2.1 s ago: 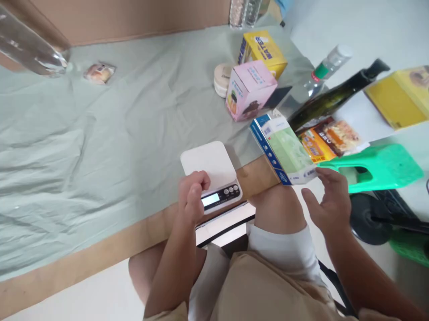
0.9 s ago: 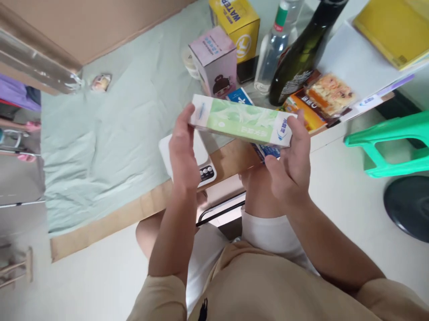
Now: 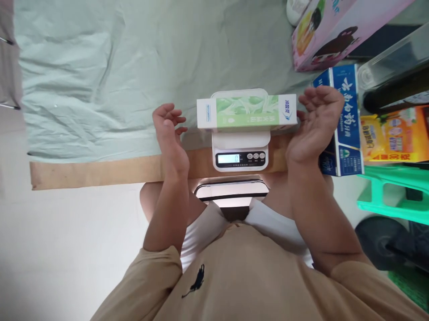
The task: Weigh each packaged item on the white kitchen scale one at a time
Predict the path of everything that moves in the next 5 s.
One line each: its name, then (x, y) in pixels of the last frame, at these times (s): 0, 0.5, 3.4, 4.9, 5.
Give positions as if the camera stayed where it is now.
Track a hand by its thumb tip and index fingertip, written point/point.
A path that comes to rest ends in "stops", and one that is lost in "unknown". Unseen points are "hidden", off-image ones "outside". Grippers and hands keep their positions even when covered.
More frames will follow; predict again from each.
blue toothpaste box: (345, 120) (345, 120) (345, 120) (303, 120) (265, 120)
left hand: (165, 113)/(173, 110) (160, 118)/(169, 137) (8, 309)/(48, 224) (320, 255)/(300, 181) (285, 244)/(260, 169)
right hand: (319, 114)/(312, 94) (333, 115)/(320, 107) (244, 218)/(244, 198) (283, 209)/(304, 166) (265, 203)/(283, 161)

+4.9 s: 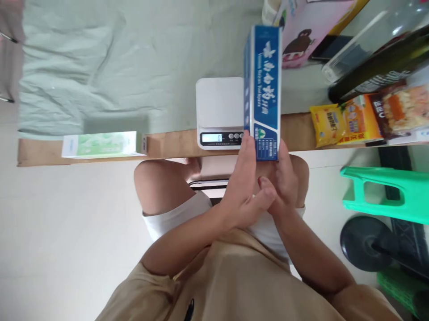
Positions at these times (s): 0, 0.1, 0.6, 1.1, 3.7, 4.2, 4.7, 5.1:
blue toothpaste box: (263, 93) (234, 94) (221, 85) (221, 85) (66, 136) (103, 142) (111, 139) (98, 141)
left hand: (273, 197)/(256, 135) (243, 187)/(226, 128) (182, 147)/(184, 124) (173, 144)/(173, 145) (35, 186)/(20, 162) (40, 174)/(45, 152) unknown
right hand: (252, 175)/(269, 135) (237, 169)/(251, 130) (238, 148)/(249, 114) (264, 140)/(266, 127) (98, 125)/(101, 119) (112, 128)/(109, 127) (117, 130)/(127, 130) (111, 128)/(125, 129)

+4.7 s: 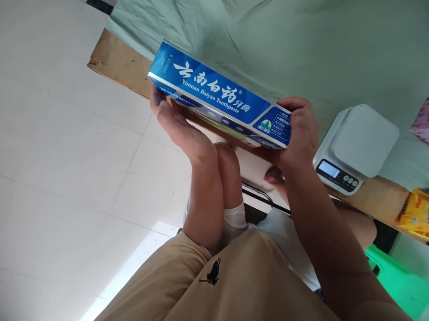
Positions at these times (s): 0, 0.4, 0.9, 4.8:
blue toothpaste box: (220, 96) (217, 94) (214, 90) (170, 76)
right hand: (294, 109)/(274, 107) (299, 106)/(274, 105) (304, 105)/(273, 105) (419, 226)/outside

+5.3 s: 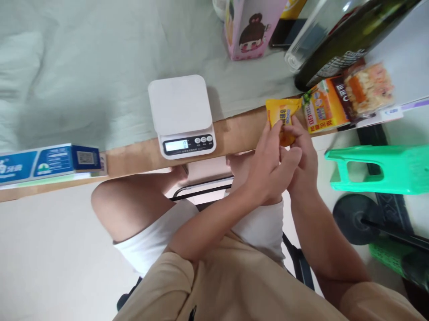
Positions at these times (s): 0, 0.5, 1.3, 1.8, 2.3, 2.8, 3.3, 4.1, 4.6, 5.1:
yellow soap packet: (282, 118) (171, 96) (172, 105) (172, 105) (172, 105) (172, 105) (182, 103) (141, 163) (135, 155) (125, 159)
left hand: (299, 147)/(282, 121) (154, 93)/(171, 84) (98, 106)/(123, 111) (109, 112)/(130, 114) (146, 121)/(152, 117) (198, 126)/(180, 95) (191, 126)/(187, 106) (150, 174)/(126, 167) (115, 209)/(108, 205) (118, 206)/(114, 202)
right hand: (275, 148)/(279, 129) (174, 135)/(171, 112) (219, 109)/(213, 102) (219, 108)/(215, 104) (214, 111)/(209, 108) (203, 116)/(201, 114) (206, 111)/(204, 114) (138, 165)/(161, 148) (126, 156)/(135, 138) (116, 174)/(124, 146)

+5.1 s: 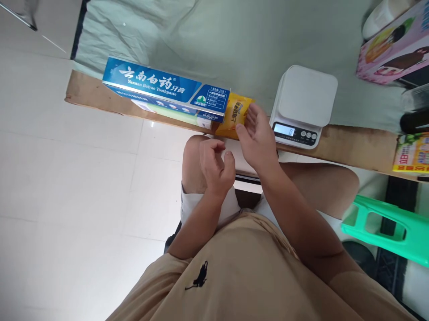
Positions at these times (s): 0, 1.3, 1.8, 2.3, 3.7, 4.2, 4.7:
clear-wrapped pastry snack: hidden outside outside outside (318, 94) stops
left hand: (226, 153)/(224, 148) (335, 175)/(341, 165) outside outside (297, 88)/(297, 82) (295, 94)/(290, 90) (309, 106)/(294, 117)
right hand: (235, 125)/(244, 104) (401, 189)/(412, 184) outside unknown

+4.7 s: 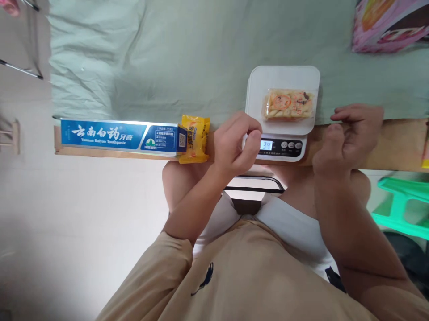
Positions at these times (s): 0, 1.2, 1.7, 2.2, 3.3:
clear-wrapped pastry snack: (289, 104) (213, 144) (222, 137) (221, 133) (221, 133)
left hand: (263, 139)/(259, 141) (357, 305)/(317, 231) unknown
right hand: (330, 132)/(328, 120) (220, 138)/(209, 139) (223, 155)/(213, 121) (249, 147)/(242, 115) outside

